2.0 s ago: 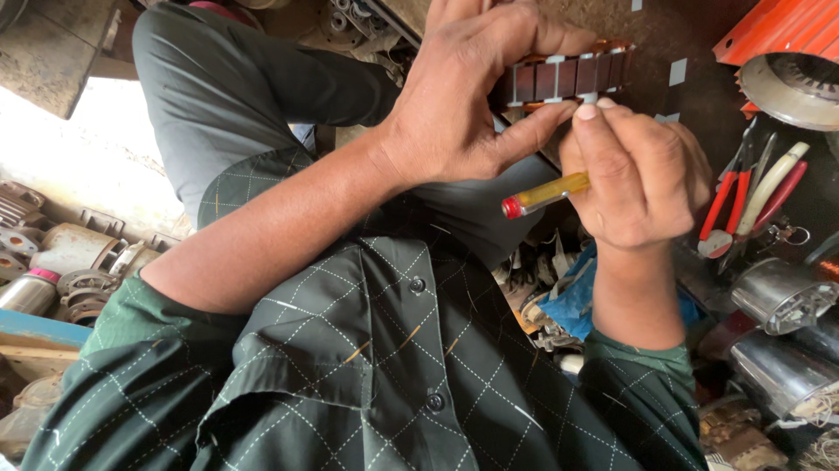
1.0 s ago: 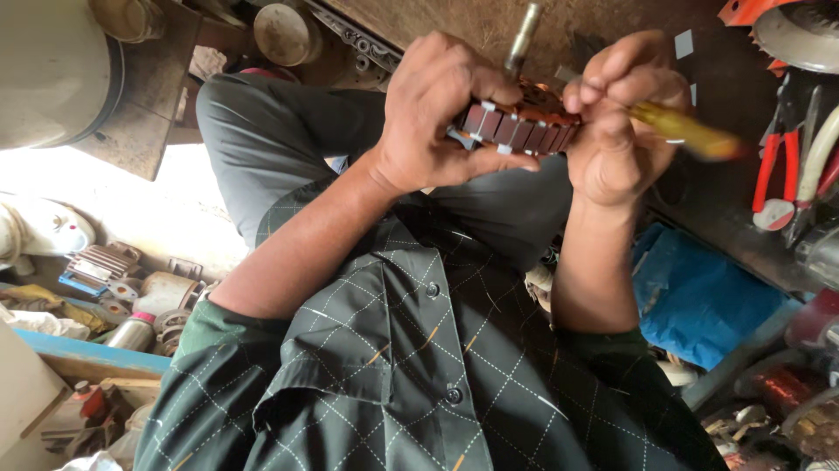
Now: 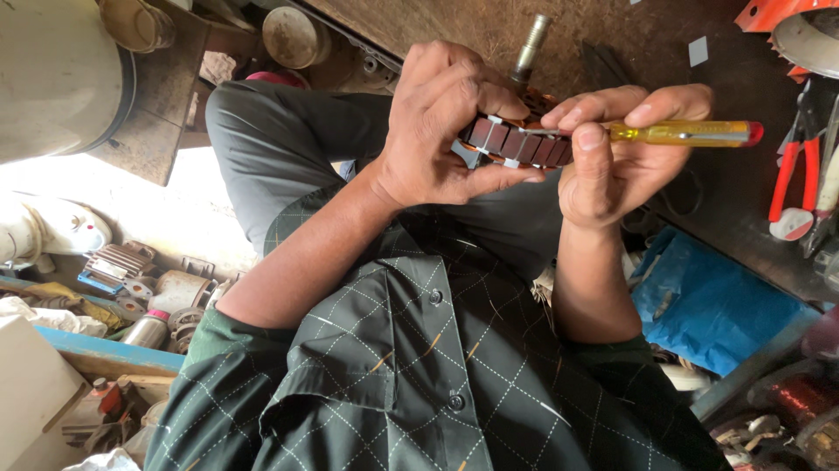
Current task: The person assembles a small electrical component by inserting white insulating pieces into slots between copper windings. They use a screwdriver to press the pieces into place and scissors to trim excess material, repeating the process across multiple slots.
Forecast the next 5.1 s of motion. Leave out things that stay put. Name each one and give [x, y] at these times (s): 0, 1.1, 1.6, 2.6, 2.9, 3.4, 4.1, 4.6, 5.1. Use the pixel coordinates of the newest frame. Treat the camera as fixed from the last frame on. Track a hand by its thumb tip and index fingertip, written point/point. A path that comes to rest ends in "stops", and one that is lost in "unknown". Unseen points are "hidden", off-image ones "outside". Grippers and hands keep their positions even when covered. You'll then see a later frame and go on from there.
copper-wound stator with shaft: [516, 141] [513, 134] [507, 125] [516, 121] [518, 121] [517, 120] [514, 128] [518, 126] [521, 113]
yellow screwdriver with red cap: [645, 133] [642, 125] [619, 128] [626, 128] [629, 124] [631, 122] [626, 131] [624, 127] [627, 113]
left hand: [539, 181]/[513, 115] [539, 173]/[512, 108] [532, 168]/[508, 96] [535, 174]/[518, 90] [537, 173]/[518, 90] [530, 184]/[518, 92] [532, 173]/[516, 99] [532, 173]/[518, 97] [520, 145]/[518, 92]
right hand: [588, 122]/[641, 106] [588, 116]/[639, 102] [574, 117]/[622, 104] [582, 115]/[628, 101] [584, 111]/[630, 98] [584, 111]/[632, 94] [577, 119]/[627, 99] [581, 116]/[628, 100] [581, 99]/[626, 87]

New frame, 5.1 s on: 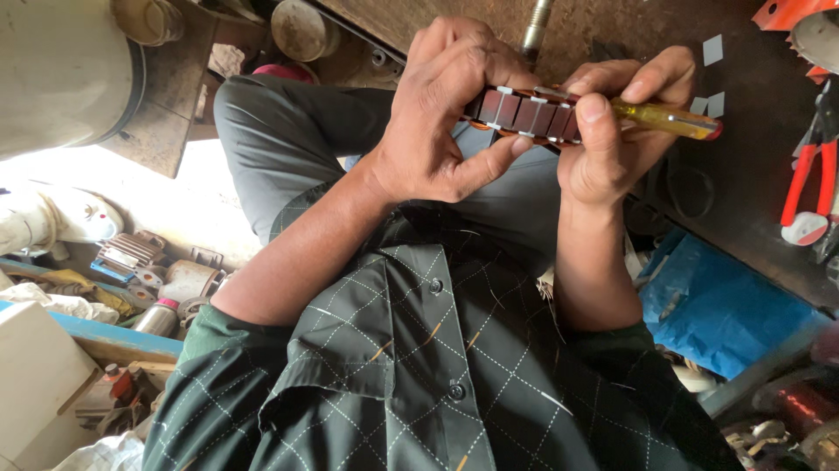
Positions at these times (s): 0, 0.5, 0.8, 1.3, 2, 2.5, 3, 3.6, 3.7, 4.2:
copper-wound stator with shaft: [527, 114] [529, 77] [550, 77] [551, 58] [591, 8] [574, 54] [534, 73] [508, 57] [504, 55] [501, 54]
yellow screwdriver with red cap: [636, 114] [766, 97] [673, 123] [701, 79] [679, 85] [664, 89] [762, 167] [754, 193] stops
left hand: [525, 146]/[524, 92] [480, 129]/[510, 43] [468, 127]/outside [465, 87]/[455, 37] [534, 65]/[520, 31] [513, 119]/[493, 36] [510, 112]/[505, 48] [468, 92]/[447, 51] [470, 90]/[444, 52] [472, 89]/[449, 45]
right hand: [589, 99]/[636, 88] [718, 77]/[740, 47] [621, 104]/[633, 56] [658, 20]/outside outside/[648, 9] [601, 42]/outside [716, 160]/[736, 143] [726, 188]/[742, 180] [740, 197]/[756, 182] [773, 180]/[794, 176]

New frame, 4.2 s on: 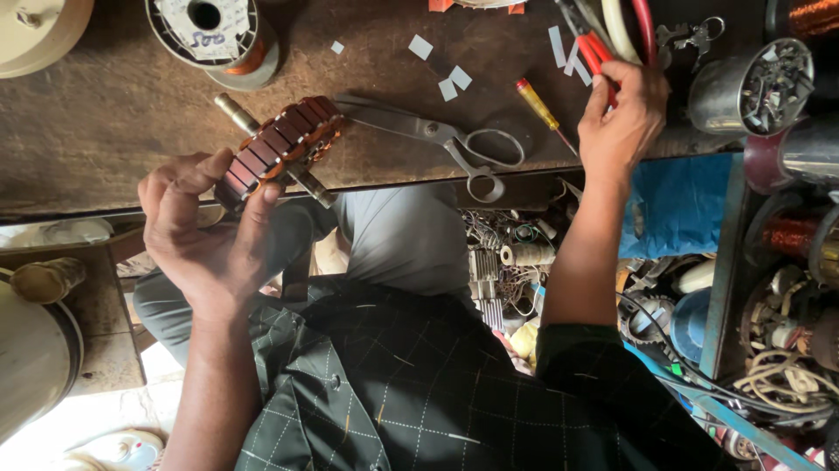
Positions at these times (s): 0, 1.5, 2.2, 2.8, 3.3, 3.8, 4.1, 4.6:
copper-wound stator with shaft: [278, 149] [304, 136] [327, 127] [344, 142] [336, 140] [339, 135] [340, 135] [328, 133]
white insulating strip: [581, 71] [517, 129] [382, 97] [389, 137] [374, 138] [370, 142] [375, 144] [364, 149]
left hand: [275, 186]/[233, 170] [308, 166]/[262, 145] [351, 149]/[301, 115] [385, 179]/[332, 147] [369, 179]/[331, 149] [361, 161]/[338, 146] [359, 165]/[340, 154] [346, 160]/[329, 153]
right hand: [598, 78]/[607, 65] [527, 143]/[545, 131] [389, 117]/[411, 88] [402, 141]/[400, 131] [386, 140]/[380, 140] [384, 146]/[378, 144] [389, 150]/[385, 149] [385, 155]/[388, 138]

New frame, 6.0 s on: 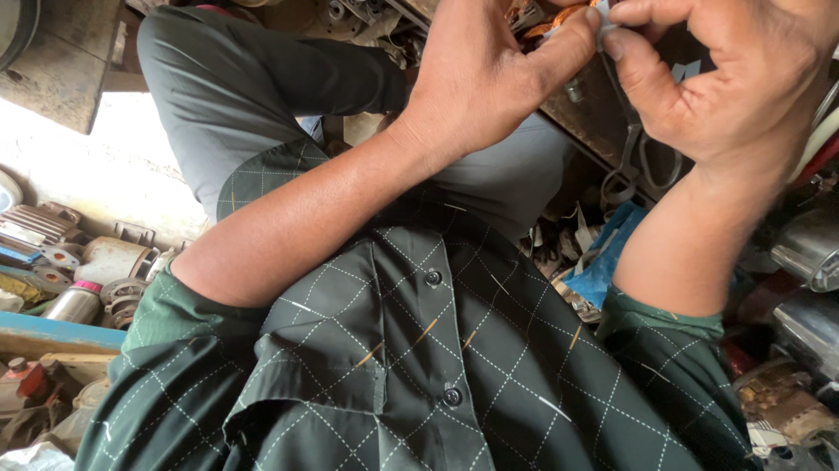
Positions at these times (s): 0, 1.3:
copper-wound stator with shaft: [551, 21] outside
left hand: [594, 21]/[583, 8] [579, 49]/[594, 5]
right hand: [625, 78]/[640, 58] [597, 11]/[609, 14]

